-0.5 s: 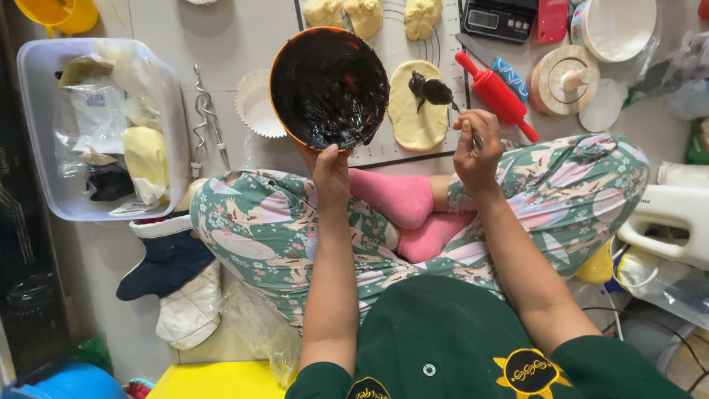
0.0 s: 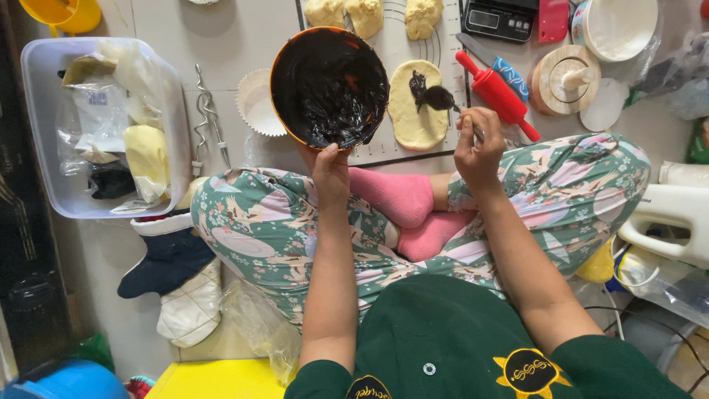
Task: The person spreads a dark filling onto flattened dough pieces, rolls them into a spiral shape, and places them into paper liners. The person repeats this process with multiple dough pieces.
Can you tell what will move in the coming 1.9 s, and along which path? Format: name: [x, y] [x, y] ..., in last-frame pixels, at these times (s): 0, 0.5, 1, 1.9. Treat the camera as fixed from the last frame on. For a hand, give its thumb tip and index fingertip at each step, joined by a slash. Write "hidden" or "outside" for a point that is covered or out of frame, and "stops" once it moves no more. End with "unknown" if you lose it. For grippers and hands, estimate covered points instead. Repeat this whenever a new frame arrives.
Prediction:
metal spoon: [454, 109] [454, 117] [454, 115] [447, 135]
right hand: [469, 116]/[459, 116] [467, 123]/[460, 126] [462, 123]/[456, 124] [449, 142]/[446, 144]

